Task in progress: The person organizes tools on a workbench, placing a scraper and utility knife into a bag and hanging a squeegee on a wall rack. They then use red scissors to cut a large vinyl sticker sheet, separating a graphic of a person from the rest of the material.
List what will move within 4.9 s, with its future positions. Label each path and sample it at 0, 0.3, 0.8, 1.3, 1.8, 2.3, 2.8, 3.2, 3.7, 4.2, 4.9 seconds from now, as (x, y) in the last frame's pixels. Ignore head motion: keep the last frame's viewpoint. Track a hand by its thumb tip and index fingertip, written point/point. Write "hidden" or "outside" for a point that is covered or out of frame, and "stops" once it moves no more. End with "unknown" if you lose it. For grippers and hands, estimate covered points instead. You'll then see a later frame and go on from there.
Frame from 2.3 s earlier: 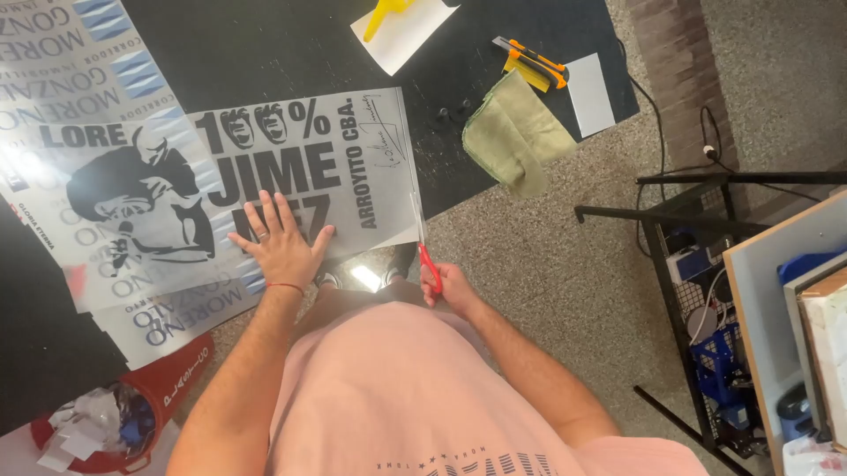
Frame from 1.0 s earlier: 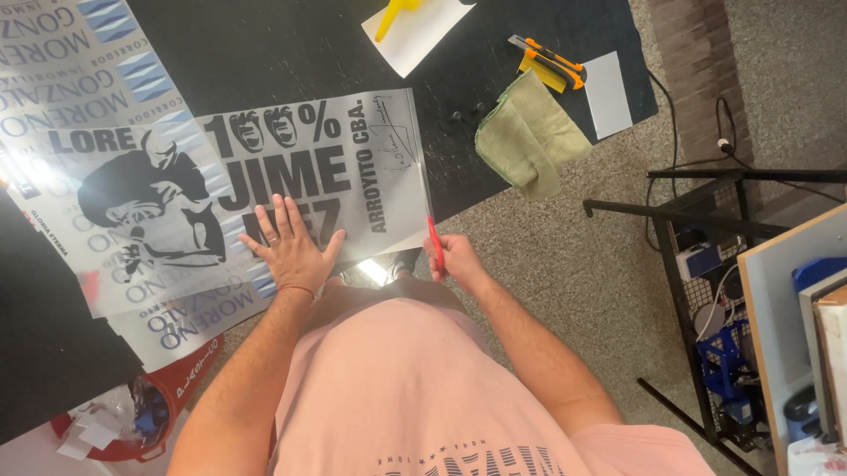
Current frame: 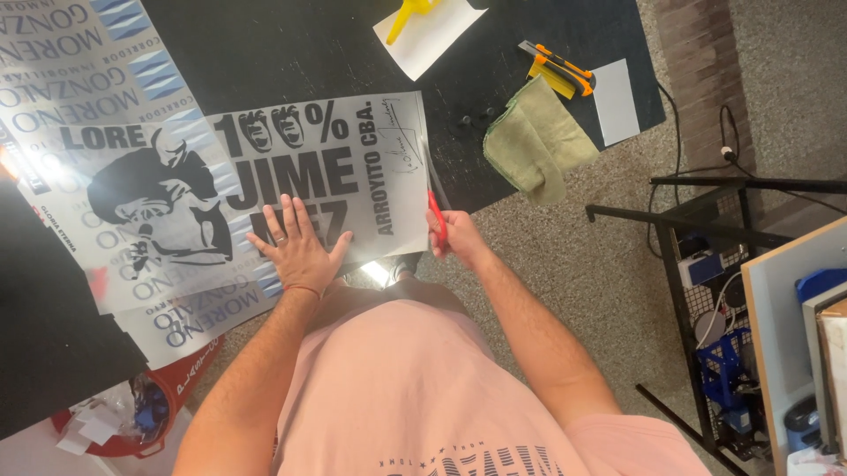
red-handled scissors: (434, 202) (434, 192) (432, 185) (429, 167) (427, 154) (458, 171) stops
black spindle with round knobs: (476, 118) (476, 118) (476, 118) (476, 118) (476, 118) (476, 118) (470, 119) (465, 120) (322, 255) (310, 234) (296, 252)
left hand: (347, 235)/(297, 198) (347, 235)/(297, 198) (348, 235)/(297, 198) (347, 235)/(296, 198) (349, 235)/(297, 198) (348, 234)/(296, 198) (344, 230)/(296, 200) (351, 235)/(316, 204) (340, 305)/(310, 212) (275, 260)/(263, 227) (284, 270)/(274, 263)
right hand: (422, 208)/(430, 232) (423, 196)/(432, 217) (420, 190)/(429, 213) (416, 172)/(426, 196) (413, 158)/(424, 182) (460, 199)/(470, 188) (463, 149)/(480, 111) (463, 115)/(455, 113) (340, 224)/(315, 234) (345, 238)/(346, 218) (309, 255)/(305, 240)

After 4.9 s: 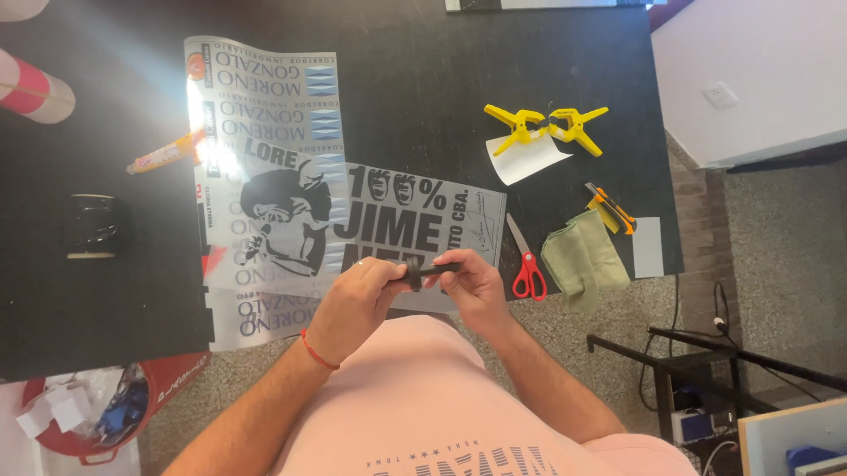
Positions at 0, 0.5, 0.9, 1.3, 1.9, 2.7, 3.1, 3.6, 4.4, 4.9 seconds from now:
pair of yellow spring clamps: (545, 127) (545, 121) (542, 122) (523, 131) (393, 252) (149, 342) (120, 288) (149, 118) outside outside
black spindle with round knobs: (420, 272) (406, 269) (416, 272) (406, 264) (316, 299) (117, 341) (44, 287) (20, 216) (78, 263) (71, 256)
left hand: (406, 284)/(402, 276) (391, 280)/(390, 273) (406, 284)/(402, 272) (395, 274)/(389, 265) (295, 297)/(325, 320) (129, 370)/(149, 370) (114, 342)/(83, 324) (54, 235)/(65, 246) (87, 272)/(98, 278) (73, 268)/(98, 273)
right hand: (439, 275)/(434, 265) (559, 138)/(565, 118) (559, 133)/(578, 109) (523, 145)/(524, 105) (406, 248)/(367, 238) (102, 348)/(123, 287) (50, 310)/(80, 234) (131, 124)/(130, 120) outside outside

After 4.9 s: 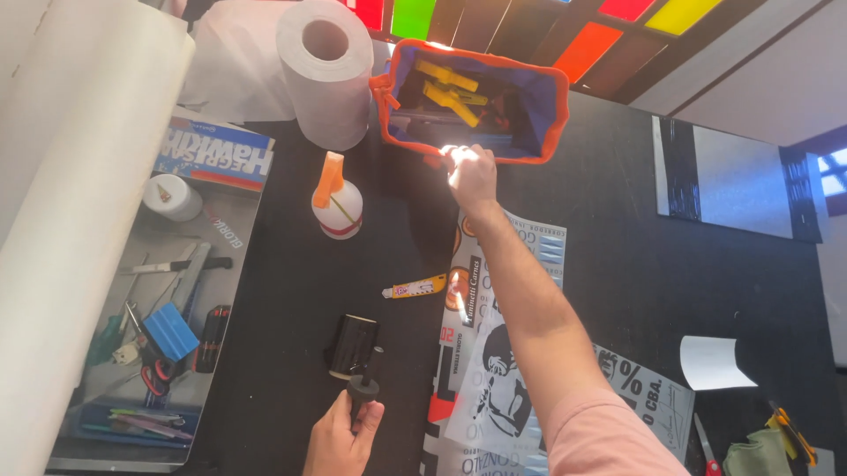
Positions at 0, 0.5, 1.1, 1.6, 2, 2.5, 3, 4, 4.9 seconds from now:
pair of yellow spring clamps: (451, 93) (451, 93) (451, 93) (451, 93) (451, 93) (451, 93) (451, 93) (485, 146) (453, 150)
black spindle with round knobs: (363, 386) (331, 368) (352, 434) (332, 425) (364, 355) (462, 154) hidden hidden hidden
blue and orange tool bag: (472, 106) (464, 89) (464, 89) (464, 89) (464, 89) (473, 129) (472, 138) (462, 128) (462, 135)
left hand: (377, 406)/(374, 405) (321, 386)/(341, 411) (341, 451)/(338, 457) (312, 444)/(304, 458) (348, 377)/(350, 386) (444, 165)/(439, 166) (457, 151)/(456, 155) (467, 176)/(466, 187) (421, 206)/(436, 189)
right hand: (451, 159)/(442, 155) (384, 303)/(360, 278) (368, 434)/(380, 417) (402, 350)/(393, 333) (455, 123)/(474, 69) (451, 188)/(464, 202) (462, 203)/(464, 215) (448, 197)/(449, 188) (492, 147)/(492, 136)

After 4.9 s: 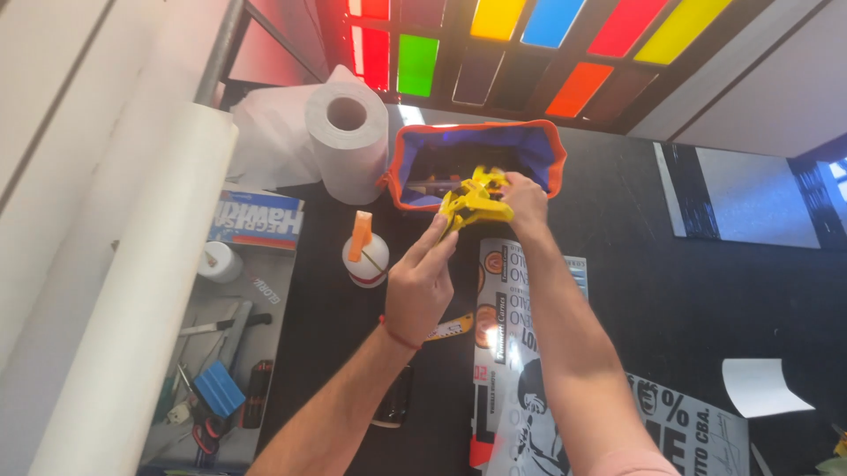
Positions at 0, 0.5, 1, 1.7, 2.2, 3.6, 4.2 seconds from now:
pair of yellow spring clamps: (475, 201) (292, 201) (104, 245) (162, 139) outside hidden hidden
black tape roll: (393, 398) (393, 398) hidden hidden hidden (392, 379) (422, 448)
left hand: (445, 247)/(458, 231) (231, 279)/(206, 257) outside (84, 197)/outside (145, 236)/(91, 173) (409, 397)/(362, 360) outside/(400, 411)
right hand: (503, 186)/(502, 176) (280, 236)/(287, 167) (122, 244)/(120, 199) (82, 175)/(111, 84) outside outside (458, 431)/(443, 387)

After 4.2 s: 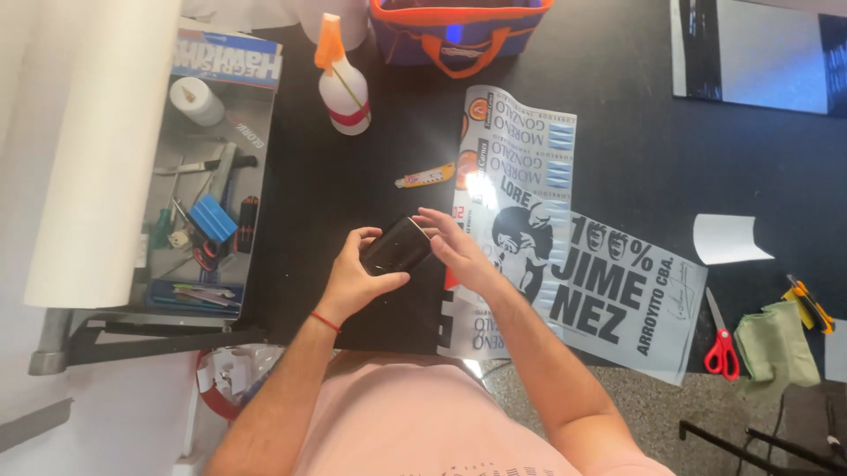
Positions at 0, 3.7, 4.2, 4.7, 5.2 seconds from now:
left hand: (409, 281)/(381, 233) outside (424, 314)/(403, 292) (498, 296)/(488, 269) (571, 301)/(563, 276)
right hand: (431, 239)/(420, 209) (360, 280)/(355, 226) (552, 390)/(560, 374) (645, 371)/(649, 360) (759, 361)/(764, 359)

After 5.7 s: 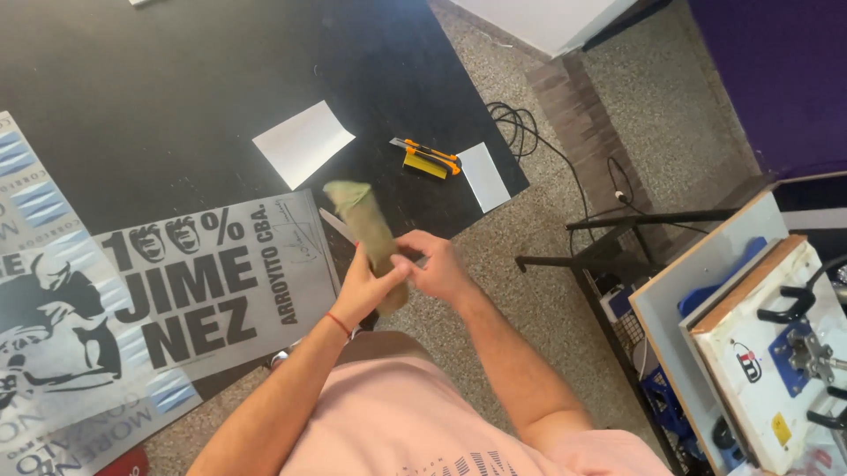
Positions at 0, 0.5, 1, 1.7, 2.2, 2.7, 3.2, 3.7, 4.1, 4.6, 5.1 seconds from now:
red-handled scissors: (337, 226) (337, 226) (351, 250) (209, 379) (112, 394) outside outside outside outside outside (210, 346)
green cloth: (369, 235) (376, 191) (358, 180) stops
orange and black utility knife: (429, 153) (421, 163) (462, 209) (287, 316) (117, 353) outside outside outside outside hidden hidden
yellow squeegee: (425, 165) (417, 172) (443, 206) (229, 344) outside outside outside outside hidden hidden hidden
left hand: (407, 260)/(387, 238) (403, 196)/(373, 188) (373, 263)/(337, 243) (205, 363)/(239, 363) outside outside outside outside outside outside (220, 361)/(208, 344)
right hand: (388, 258)/(392, 248) (417, 187)/(430, 158) (443, 200)/(448, 189) (251, 290)/(245, 306) (80, 364)/(87, 370) outside outside outside outside outside (336, 302)/(326, 284)

